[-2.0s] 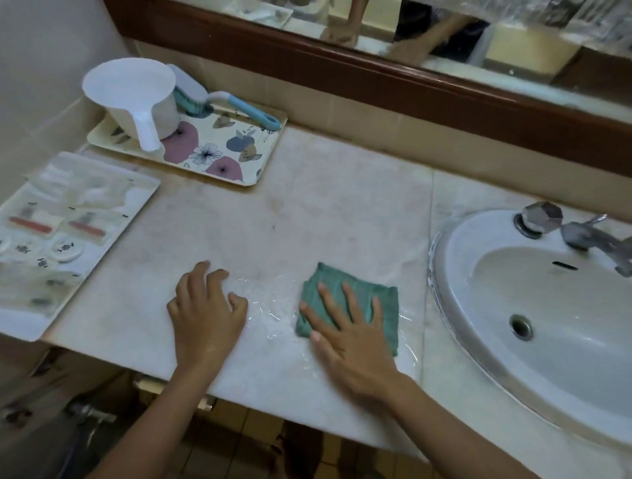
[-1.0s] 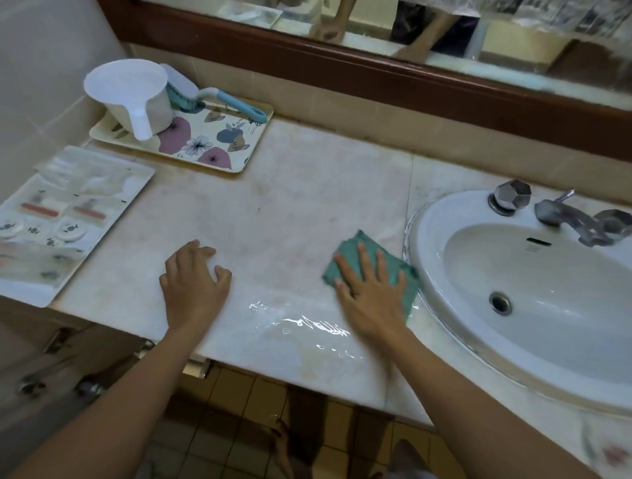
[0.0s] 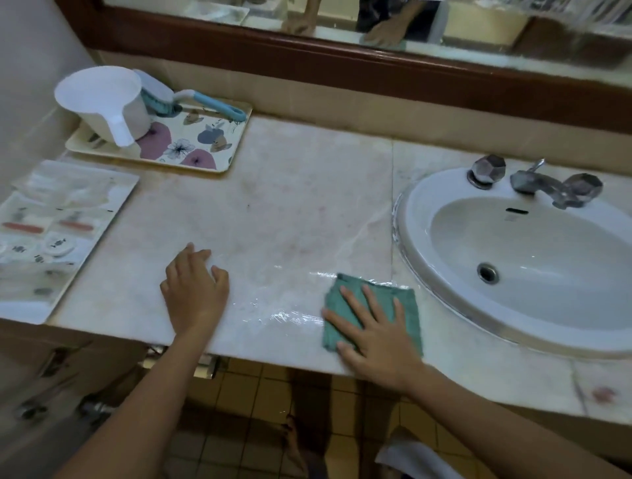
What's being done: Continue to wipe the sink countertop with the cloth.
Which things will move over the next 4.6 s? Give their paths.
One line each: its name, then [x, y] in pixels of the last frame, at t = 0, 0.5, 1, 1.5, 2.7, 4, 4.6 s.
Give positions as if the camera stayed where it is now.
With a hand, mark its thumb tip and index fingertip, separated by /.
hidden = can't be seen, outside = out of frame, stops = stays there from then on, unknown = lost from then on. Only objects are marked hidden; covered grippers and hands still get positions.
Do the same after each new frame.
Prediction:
green cleaning cloth: [372, 317] [409, 311] [486, 361] outside outside outside outside
left hand: [214, 271]/[205, 255] [214, 271]/[206, 255] [226, 270]/[217, 261] [514, 324]/[522, 310] outside/[631, 318] outside outside
right hand: [338, 340]/[325, 306] [374, 315]/[374, 283] [450, 363]/[448, 328] [628, 408]/[618, 371] outside outside outside

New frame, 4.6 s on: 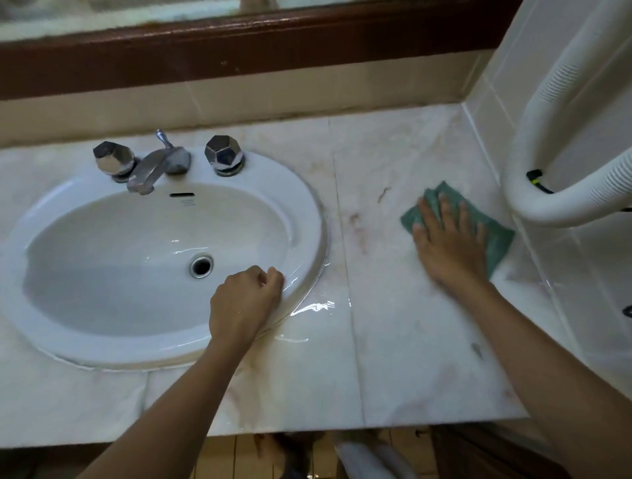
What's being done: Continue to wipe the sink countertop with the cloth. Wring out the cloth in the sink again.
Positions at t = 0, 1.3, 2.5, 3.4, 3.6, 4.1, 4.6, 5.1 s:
green cleaning cloth: [458, 229] [393, 179] [443, 253] [241, 414] [167, 429] [10, 475] [11, 398] [47, 316]
left hand: [268, 269]/[262, 296] [262, 282]/[257, 299] [263, 280]/[267, 287] outside outside outside [15, 378]/outside [68, 300]/[43, 267]
right hand: [421, 224]/[429, 198] [362, 183]/[362, 160] [406, 245]/[416, 217] [194, 411]/[220, 361] [123, 433]/[141, 391] [11, 427]/outside outside outside

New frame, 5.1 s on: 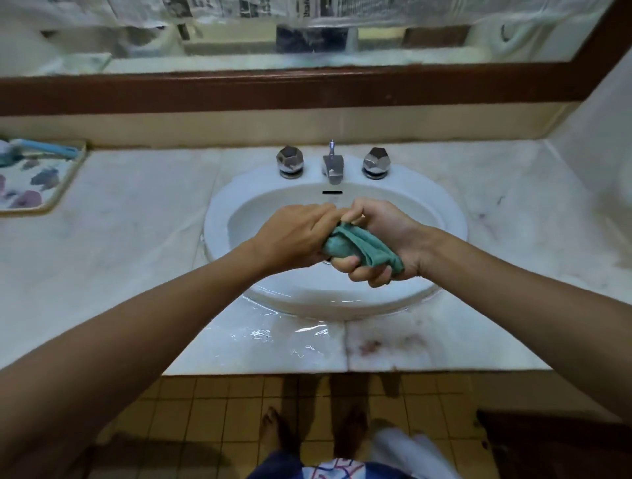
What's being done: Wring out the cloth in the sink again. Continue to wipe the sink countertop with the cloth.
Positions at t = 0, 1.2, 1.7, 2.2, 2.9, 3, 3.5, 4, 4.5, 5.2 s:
green cleaning cloth: [355, 245] [356, 216] [356, 237] [360, 243] [280, 267] [260, 274] [150, 301] [61, 322] [143, 227] [174, 223]
left hand: [336, 244]/[343, 214] [327, 234]/[337, 201] [344, 237]/[342, 228] [346, 246]/[347, 247] [292, 272]/[297, 269] [277, 273]/[280, 272] [143, 282]/[160, 280] [51, 303]/[66, 301] outside [3, 310]/outside
right hand: [341, 227]/[337, 249] [343, 230]/[354, 229] [355, 270]/[364, 251] [375, 248]/[371, 246] [289, 297]/[287, 278] [273, 302]/[263, 288] [145, 297]/[157, 295] [36, 322]/[67, 301] [149, 252]/[136, 245] [146, 227]/[163, 208]

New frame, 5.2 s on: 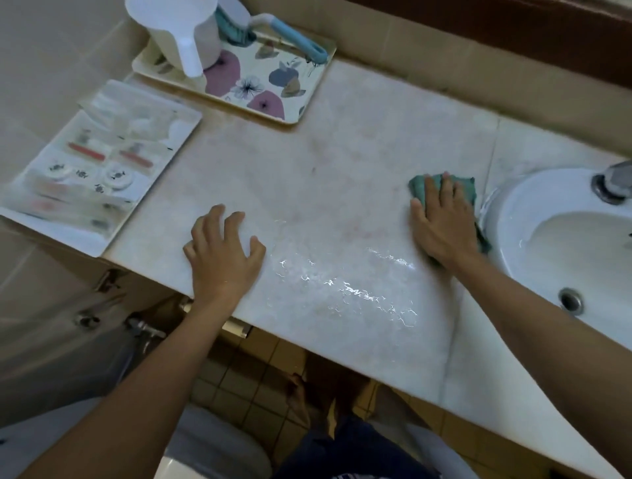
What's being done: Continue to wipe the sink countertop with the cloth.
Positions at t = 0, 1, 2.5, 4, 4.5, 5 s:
green cleaning cloth: [448, 207] [411, 245] [317, 287] [281, 285] [414, 289] [465, 254]
left hand: [251, 242]/[239, 219] [253, 239]/[241, 217] [225, 244]/[227, 229] [165, 259]/[170, 242] [328, 240]/[325, 216] [329, 241]/[327, 217]
right hand: [416, 201]/[429, 179] [379, 241]/[382, 210] [293, 313]/[279, 278] [252, 308]/[239, 268] [381, 292]/[385, 253] [436, 239]/[450, 218]

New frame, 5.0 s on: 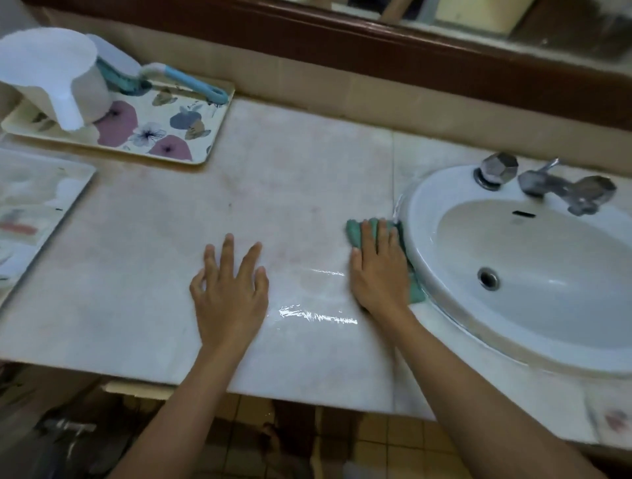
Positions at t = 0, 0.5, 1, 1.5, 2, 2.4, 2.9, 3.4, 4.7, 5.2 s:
green cleaning cloth: [387, 257] [601, 415] outside outside outside outside outside outside outside outside
left hand: [256, 272]/[252, 249] [333, 284]/[320, 269] outside/[628, 381] outside outside outside outside outside outside outside
right hand: [358, 249]/[369, 226] [574, 422]/[574, 384] outside outside outside outside outside outside outside outside

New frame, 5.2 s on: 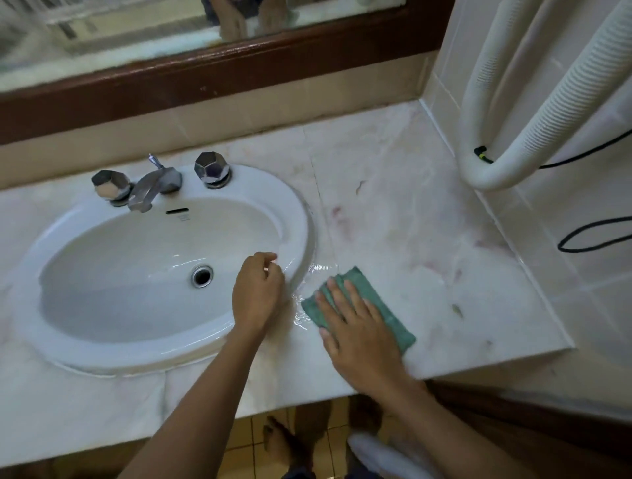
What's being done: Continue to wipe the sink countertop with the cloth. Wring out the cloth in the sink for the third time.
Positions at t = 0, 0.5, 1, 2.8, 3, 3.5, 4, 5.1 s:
green cleaning cloth: [357, 316] [422, 240] [313, 347] outside [28, 428] [116, 282] [107, 238] [140, 231]
left hand: [269, 265]/[275, 257] [241, 321]/[236, 297] [140, 385]/[143, 358] outside [48, 405]/[28, 360] [113, 286]/[117, 244] [96, 245]/[97, 246] [97, 260]/[104, 220]
right hand: [325, 331]/[323, 293] [390, 233]/[400, 206] [272, 342]/[291, 307] outside outside [59, 331]/[75, 305] [126, 249]/[115, 249] [136, 254]/[140, 249]

